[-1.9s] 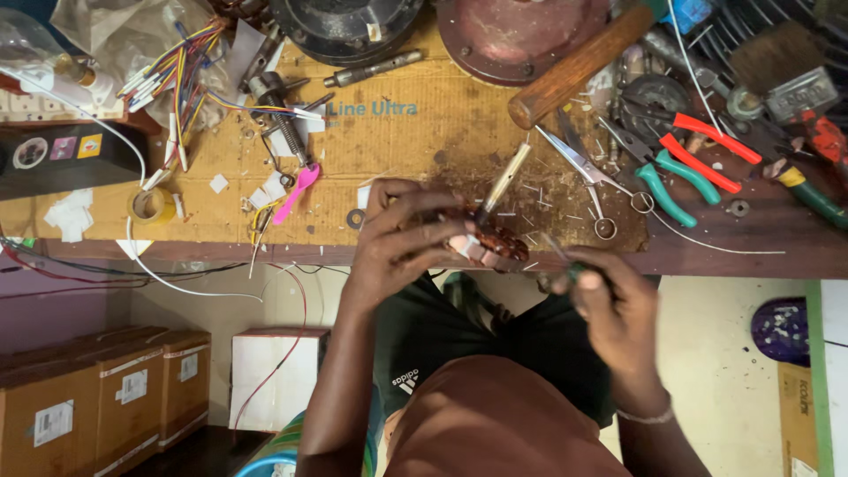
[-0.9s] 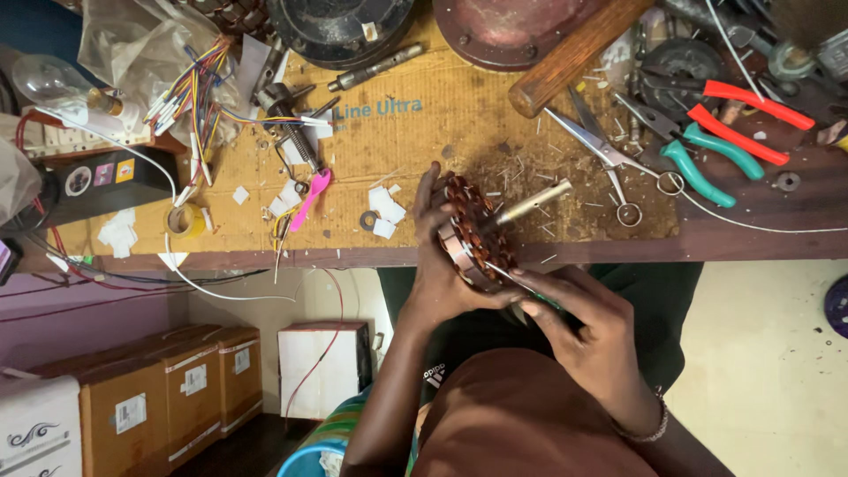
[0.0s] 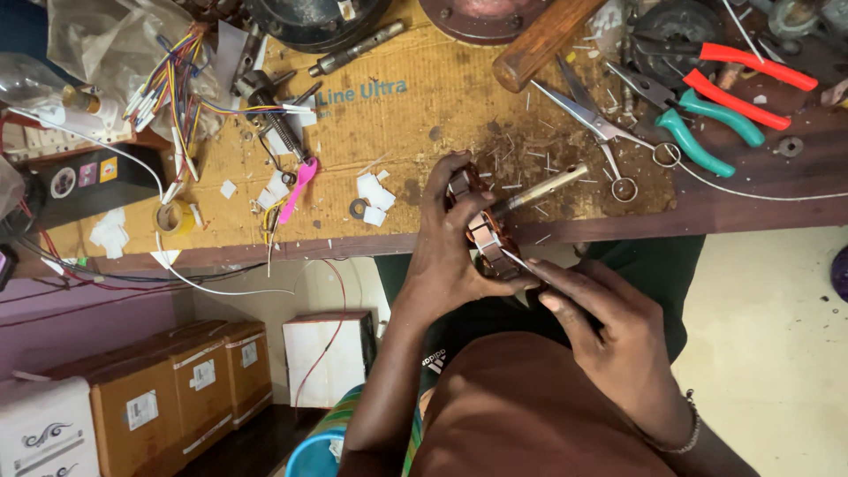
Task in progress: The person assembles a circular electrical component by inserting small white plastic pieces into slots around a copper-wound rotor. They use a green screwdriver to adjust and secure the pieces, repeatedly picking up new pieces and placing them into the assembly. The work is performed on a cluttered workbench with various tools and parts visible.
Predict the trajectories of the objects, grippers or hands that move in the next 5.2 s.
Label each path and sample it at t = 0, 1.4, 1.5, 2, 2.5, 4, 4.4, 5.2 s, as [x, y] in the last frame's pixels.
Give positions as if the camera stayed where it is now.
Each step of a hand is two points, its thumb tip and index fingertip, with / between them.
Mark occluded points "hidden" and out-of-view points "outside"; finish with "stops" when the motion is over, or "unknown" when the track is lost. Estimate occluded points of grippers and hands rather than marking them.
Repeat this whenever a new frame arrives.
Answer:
copper-wound rotor with metal shaft: [482, 223] [478, 217] [479, 216] [479, 219] [482, 214] [482, 215] [485, 216] [499, 207]
green screwdriver: [541, 277] [529, 265] [557, 244] [528, 266] [537, 266] [515, 254] [503, 253] [564, 233]
left hand: [533, 283]/[489, 190] [536, 256]/[450, 185] [537, 255]/[449, 186] [528, 261]/[448, 189] [532, 268]/[472, 181] [515, 270]/[476, 171] [533, 233]/[450, 175] [548, 234]/[471, 166]
right hand: [544, 294]/[541, 258] [534, 284]/[529, 244] [567, 256]/[571, 221] [540, 285]/[531, 252] [547, 286]/[537, 248] [536, 287]/[517, 238] [532, 293]/[514, 240] [519, 249]/[542, 188]

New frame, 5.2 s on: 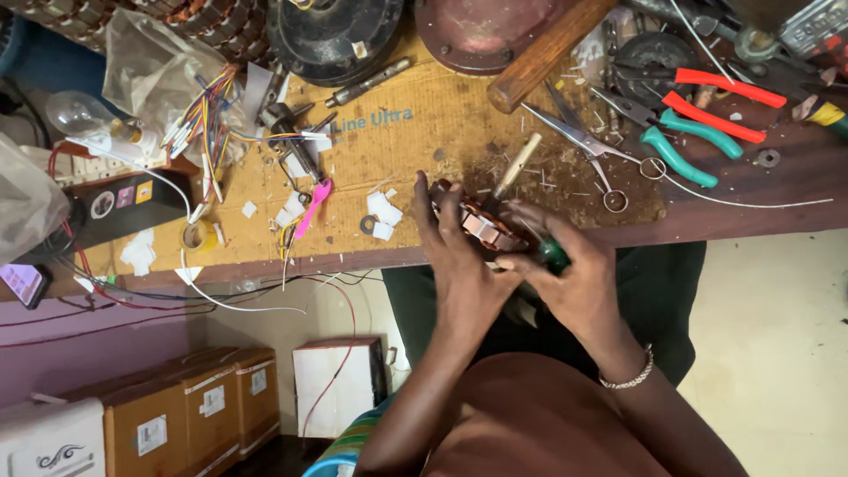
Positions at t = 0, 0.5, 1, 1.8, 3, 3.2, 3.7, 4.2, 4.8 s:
copper-wound rotor with metal shaft: [482, 221] [465, 232] [464, 245] [468, 238] [439, 200] [436, 188] [449, 193] [441, 198] [431, 187]
green screwdriver: [543, 245] [531, 229] [526, 242] [558, 188] [474, 142] stops
left hand: [530, 247]/[453, 183] [466, 250]/[446, 215] [466, 272]/[448, 252] [473, 270]/[457, 232] [433, 218]/[411, 181] [408, 195]/[371, 160] [465, 221]/[441, 188] [441, 228]/[435, 188] [426, 221]/[415, 184]
right hand: [503, 260]/[520, 203] [504, 236]/[506, 199] [494, 252]/[496, 210] [549, 205]/[563, 185] [471, 223]/[484, 182] [474, 222]/[498, 165] [522, 244]/[518, 228] [543, 254]/[532, 242] [483, 228]/[466, 204]

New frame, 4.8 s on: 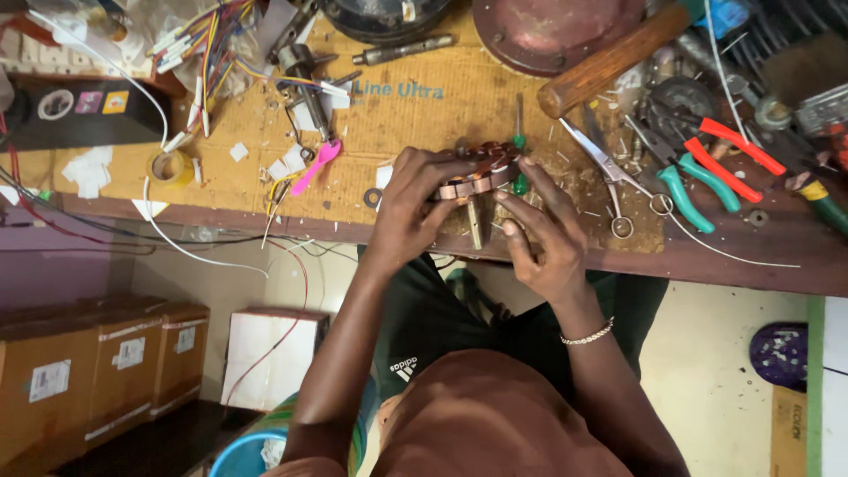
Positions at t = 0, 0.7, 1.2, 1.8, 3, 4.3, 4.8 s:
steel scissors: [611, 171] [611, 171] [611, 171] [611, 171] [617, 163] [532, 284] [490, 316]
small white plastic piece: hidden hidden hidden hidden [391, 205] [463, 264] [471, 270]
left hand: [460, 202]/[465, 163] [465, 198]/[483, 162] [471, 197]/[489, 166] [478, 211]/[479, 151] [399, 247]/[392, 212] [455, 265]/[459, 258] [466, 267]/[468, 267]
right hand: [510, 221]/[504, 194] [501, 220]/[497, 193] [505, 199]/[498, 202] [499, 199]/[496, 192] [633, 219]/[648, 210] [515, 363]/[511, 314] [489, 392]/[474, 339]

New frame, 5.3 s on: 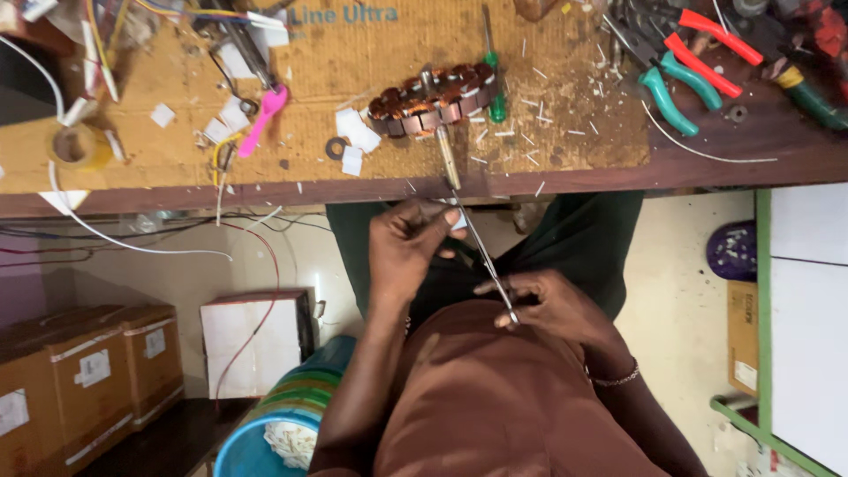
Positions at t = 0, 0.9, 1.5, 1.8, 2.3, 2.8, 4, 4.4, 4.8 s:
steel scissors: [489, 265] [609, 81] stops
small white plastic piece: [458, 220] [477, 231] [482, 237] [470, 236] [464, 218] [496, 222] [464, 240] [463, 241] [471, 251]
left hand: [453, 215]/[456, 215] [468, 234]/[468, 232] [477, 236]/[478, 235] [464, 233]/[466, 232] [453, 220]/[456, 208] [490, 234]/[486, 221] [452, 242]/[452, 242] [453, 242]/[451, 236] [467, 270]/[465, 242]
right hand: [499, 327]/[484, 292] [577, 185]/[579, 158] [497, 246]/[499, 232] [481, 238]/[486, 224] [469, 219]/[469, 210] [503, 216]/[502, 198] [476, 241]/[474, 229] [468, 237]/[474, 227] [480, 247]/[479, 247]

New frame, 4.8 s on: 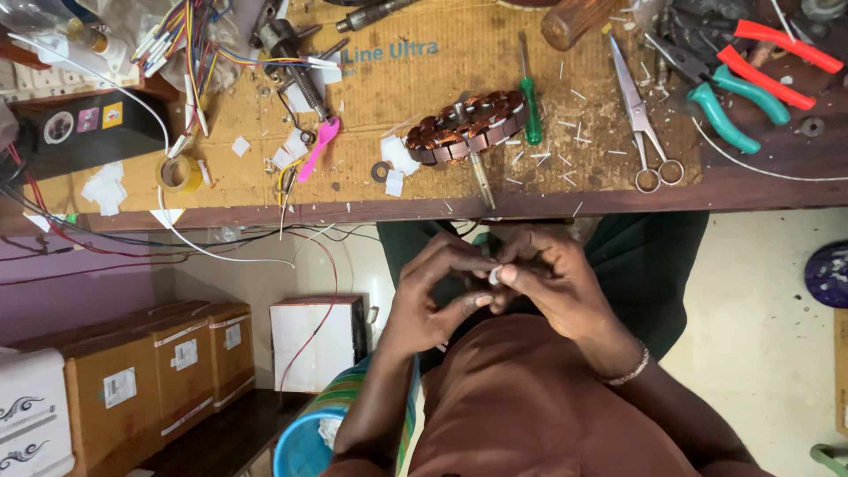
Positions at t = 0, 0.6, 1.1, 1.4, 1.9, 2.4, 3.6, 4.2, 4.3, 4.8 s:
copper-wound rotor with metal shaft: [465, 129] [465, 129] [493, 111] [488, 134] [483, 137] [488, 142] [492, 147] [484, 134] [487, 133] [475, 139]
small white plastic piece: [496, 276] [516, 276] [610, 172] [520, 117] [522, 116] [535, 136] [543, 149] [498, 170] [499, 168] [480, 173]
left hand: [490, 294]/[487, 267] [508, 290]/[500, 262] [483, 137]/[479, 53] [498, 152]/[491, 72] [494, 161]/[487, 95] [494, 169]/[495, 107] [508, 169]/[510, 115] [497, 149]/[486, 97] [495, 151]/[486, 97] [480, 161]/[488, 107]
right hand: [507, 272]/[506, 271] [531, 272]/[528, 267] [611, 165]/[625, 161] [535, 118]/[542, 110] [546, 115]/[544, 104] [548, 134]/[558, 127] [554, 149]/[559, 137] [517, 172]/[513, 166] [513, 170]/[512, 162] [492, 164]/[498, 161]

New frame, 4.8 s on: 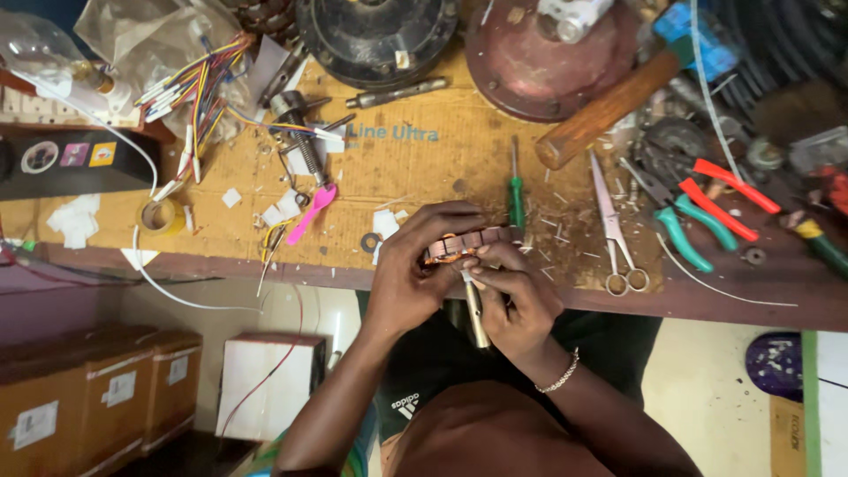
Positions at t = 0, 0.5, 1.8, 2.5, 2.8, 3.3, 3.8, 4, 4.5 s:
copper-wound rotor with metal shaft: [465, 245] [467, 250] [482, 251] [480, 262] [488, 260] [497, 247] [502, 239] [513, 242] [500, 237]
small white plastic piece: [466, 274] [516, 261] [499, 256] [495, 275] [503, 273] [519, 258] [521, 251] [532, 249] [510, 248]
left hand: [468, 265]/[480, 222] [480, 267]/[486, 225] [495, 273]/[504, 221] [484, 283]/[500, 233] [492, 278]/[510, 232] [510, 267]/[511, 238] [507, 264]/[506, 229] [513, 260]/[517, 232] [509, 255]/[513, 229]
right hand: [478, 266]/[484, 267] [515, 255]/[523, 256] [530, 266]/[517, 252] [518, 284]/[512, 278] [532, 284]/[514, 278] [550, 267]/[533, 262] [550, 267]/[528, 256] [569, 263]/[538, 253] [525, 255]/[519, 253]

